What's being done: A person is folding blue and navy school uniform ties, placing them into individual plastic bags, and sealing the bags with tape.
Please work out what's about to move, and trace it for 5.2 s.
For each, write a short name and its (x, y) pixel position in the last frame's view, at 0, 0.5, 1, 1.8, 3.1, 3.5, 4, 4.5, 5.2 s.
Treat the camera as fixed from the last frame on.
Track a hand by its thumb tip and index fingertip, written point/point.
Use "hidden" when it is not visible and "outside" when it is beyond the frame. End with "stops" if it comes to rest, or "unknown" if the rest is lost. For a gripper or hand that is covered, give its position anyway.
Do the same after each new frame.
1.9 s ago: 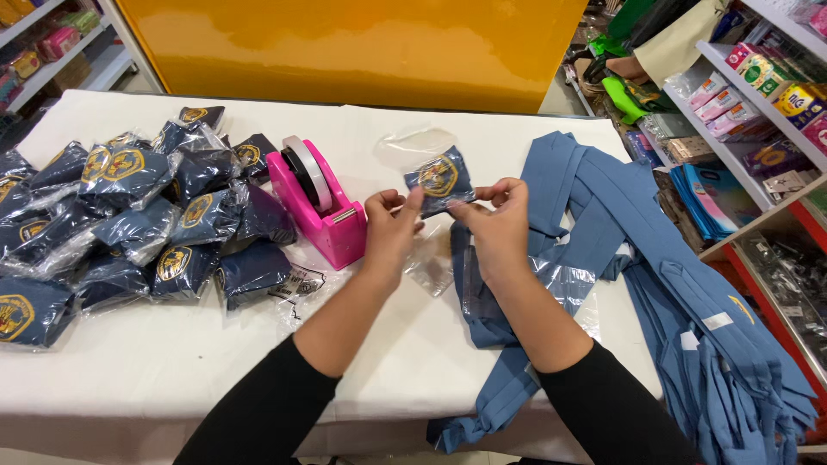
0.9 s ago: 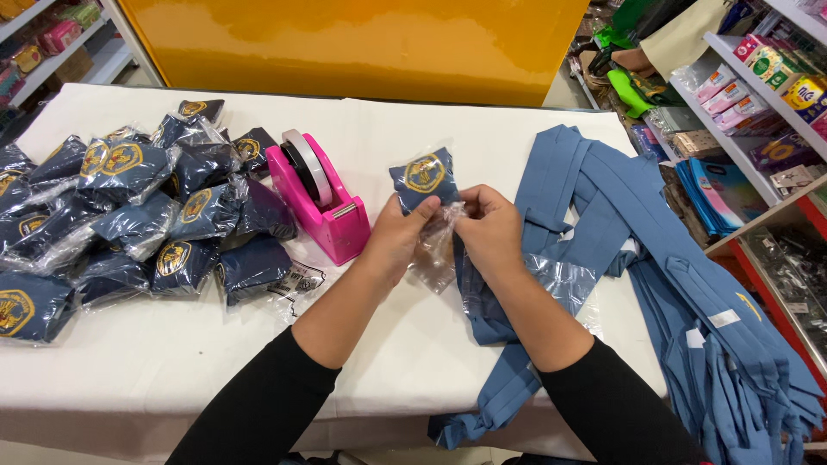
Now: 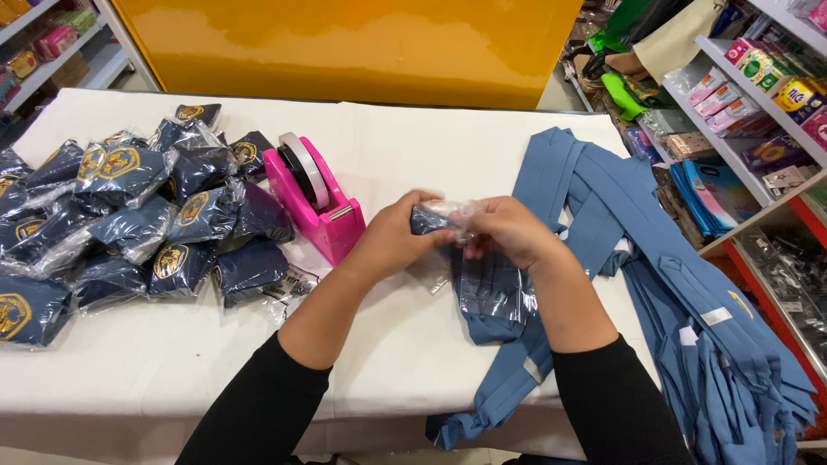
folded blue tie in clear bag: (434, 220) (414, 263) (413, 275) (424, 253) (420, 212) (420, 210) (417, 211) (420, 214) (420, 218)
left hand: (457, 241)/(441, 201) (434, 264)/(423, 244) (436, 279)/(429, 253) (446, 250)/(432, 230) (425, 283)/(426, 224) (418, 253)/(418, 240) (401, 250)/(406, 226) (417, 263)/(413, 240) (413, 247)/(413, 245)
right hand: (464, 227)/(453, 228) (522, 154)/(510, 169) (485, 191)/(481, 186) (510, 159)/(505, 157) (467, 260)/(453, 233) (460, 245)/(456, 227) (460, 240)/(457, 232) (454, 235)/(451, 210) (448, 242)/(444, 238)

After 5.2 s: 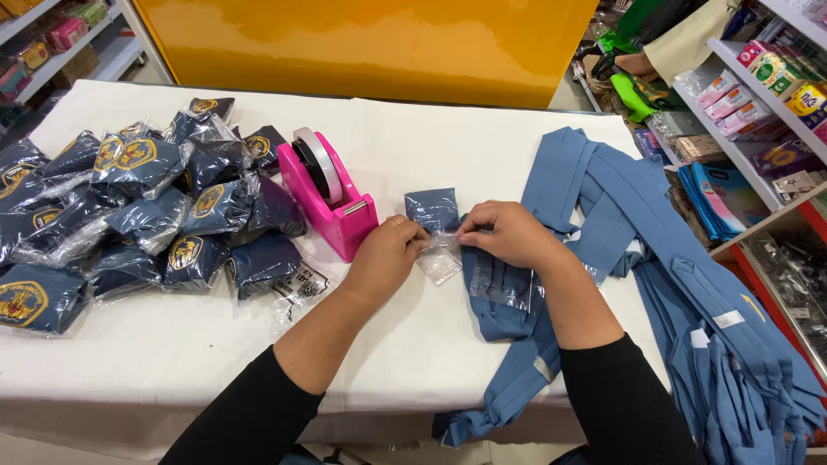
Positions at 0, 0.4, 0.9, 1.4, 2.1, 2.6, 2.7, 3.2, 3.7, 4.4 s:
folded blue tie in clear bag: (433, 216) (432, 221) (434, 222) (437, 226) (439, 224) (436, 225) (435, 228) (443, 235) (444, 238) (447, 246)
left hand: (425, 244)/(425, 242) (421, 239)/(426, 239) (426, 246)/(426, 244) (429, 239)/(429, 240) (428, 250)/(429, 234) (433, 241)/(433, 239) (433, 244)/(433, 240) (432, 245)/(437, 228) (438, 254)/(434, 248) (442, 268)/(454, 248)
right hand: (460, 240)/(456, 236) (466, 234)/(459, 232) (457, 240)/(458, 237) (465, 233)/(460, 230) (455, 235)/(455, 236) (454, 231)/(450, 231) (456, 231)/(451, 233) (458, 232)/(454, 234) (454, 231)/(453, 233) (470, 239)/(469, 218)

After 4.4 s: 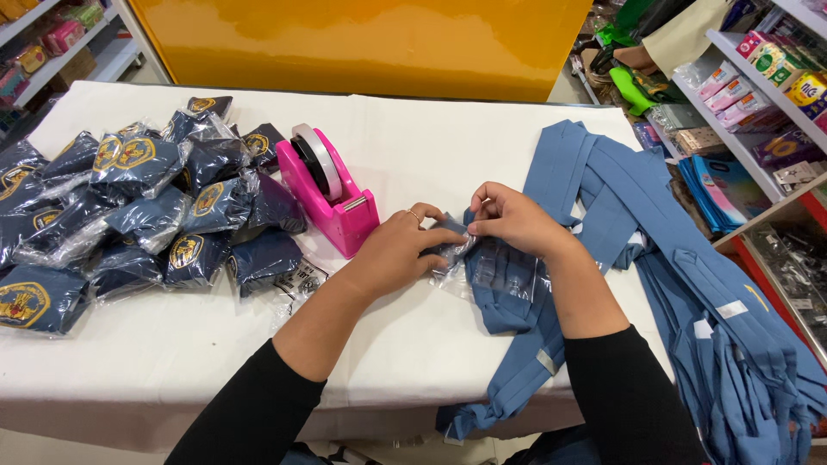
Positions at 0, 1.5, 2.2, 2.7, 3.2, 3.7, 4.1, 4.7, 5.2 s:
left hand: (444, 263)/(455, 242) (441, 257)/(432, 233) (442, 262)/(430, 239) (442, 258)/(434, 240) (450, 256)/(446, 240) (441, 269)/(454, 235) (441, 273)/(453, 237) (440, 272)/(448, 230) (439, 267)/(446, 244)
right hand: (471, 233)/(470, 212) (379, 225)/(382, 242) (394, 218)/(400, 227) (376, 221)/(373, 241) (404, 216)/(404, 222) (444, 210)/(453, 218) (450, 247)/(474, 247) (457, 245)/(471, 237) (464, 239)/(476, 233)

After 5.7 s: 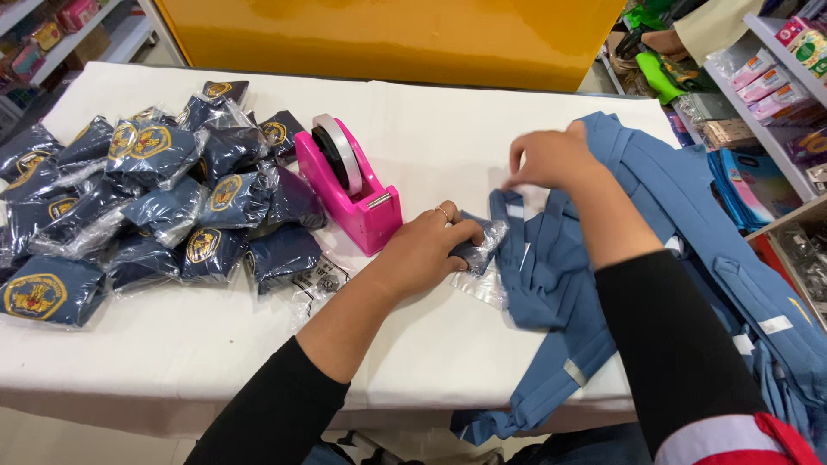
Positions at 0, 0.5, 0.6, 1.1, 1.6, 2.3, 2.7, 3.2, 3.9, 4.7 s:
folded blue tie in clear bag: (477, 243) (481, 202) (383, 159) (206, 188) stops
blue school tie: (536, 296) (536, 296) (536, 296) (536, 296) (536, 296) (536, 296) (545, 293) (524, 279) (504, 321) (508, 324)
small clear plastic bag: (482, 284) (482, 284) (482, 284) (482, 284) (482, 284) (433, 237) (437, 228) stops
left hand: (463, 268)/(473, 245) (463, 235)/(470, 202) (382, 207)/(364, 174) (257, 268)/(215, 232) (355, 402)/(358, 378) (482, 303)/(457, 256) (535, 365)/(540, 322) (509, 326)/(465, 270) (427, 338)/(436, 299) (502, 418)/(451, 332)
right hand: (504, 187)/(516, 178) (530, 193)/(537, 179) (537, 189)/(543, 175) (543, 186)/(542, 179) (509, 255)/(512, 236) (526, 191)/(530, 165) (574, 263)/(559, 245) (543, 286)/(530, 275) (525, 364)/(520, 326) (520, 385)/(514, 380)

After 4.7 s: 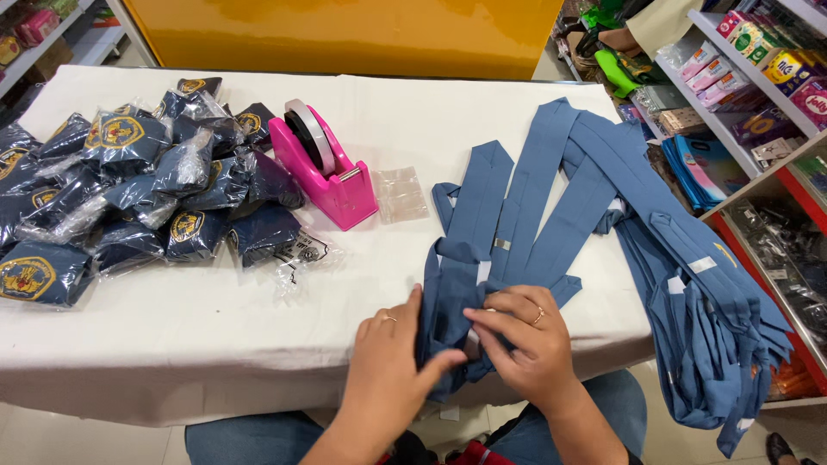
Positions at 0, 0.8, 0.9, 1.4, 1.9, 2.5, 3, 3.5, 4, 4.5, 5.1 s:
blue school tie: (463, 269) (474, 261) (473, 257) (470, 262) (460, 273) (466, 262) (463, 286) (457, 286) (460, 284) (463, 275) (475, 255)
left hand: (464, 353)/(417, 286) (459, 339)/(458, 296) (459, 338)/(460, 295) (460, 339)/(456, 300) (418, 370)/(455, 338) (430, 351)/(446, 341) (457, 317)/(455, 282) (461, 331)/(433, 305) (450, 326)/(457, 290) (449, 334)/(455, 292) (474, 279)/(462, 260)
right hand: (475, 319)/(469, 313) (472, 301)/(456, 268) (477, 306)/(452, 258) (468, 294)/(470, 284) (460, 296)/(472, 242) (470, 291)/(472, 280) (477, 279)/(475, 278) (471, 296)/(478, 294) (470, 287)/(465, 283) (469, 285)/(471, 268) (475, 280)/(478, 259)

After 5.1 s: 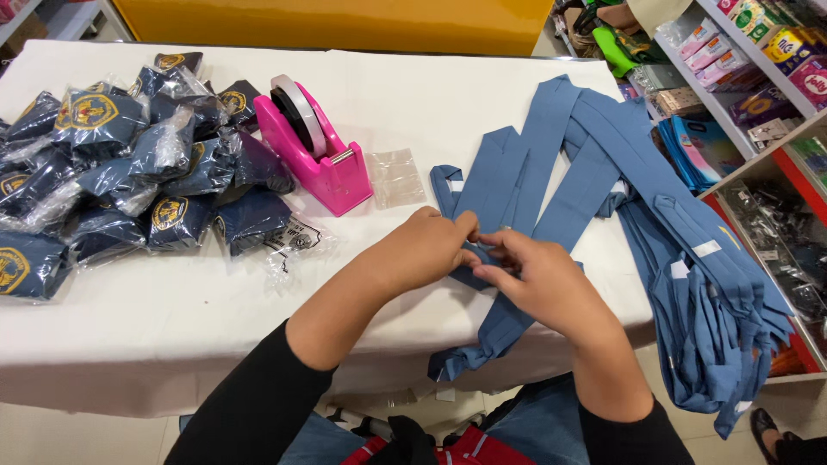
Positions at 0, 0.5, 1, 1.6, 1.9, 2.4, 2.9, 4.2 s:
blue school tie: (479, 239) (481, 228) (476, 227) (477, 210) (453, 230) (457, 208) (449, 203) (438, 203)
left hand: (476, 264)/(462, 244) (473, 240)/(470, 232) (460, 256)/(467, 232) (458, 197)/(433, 184) (444, 196)/(434, 203) (436, 182)/(456, 190) (440, 180)/(446, 192) (413, 191)/(414, 183)
right hand: (477, 265)/(480, 243) (480, 241)/(483, 234) (490, 236)/(475, 226) (483, 235)/(478, 204) (460, 247)/(456, 225) (461, 228)/(461, 191) (455, 213)/(452, 179) (428, 231)/(431, 202)

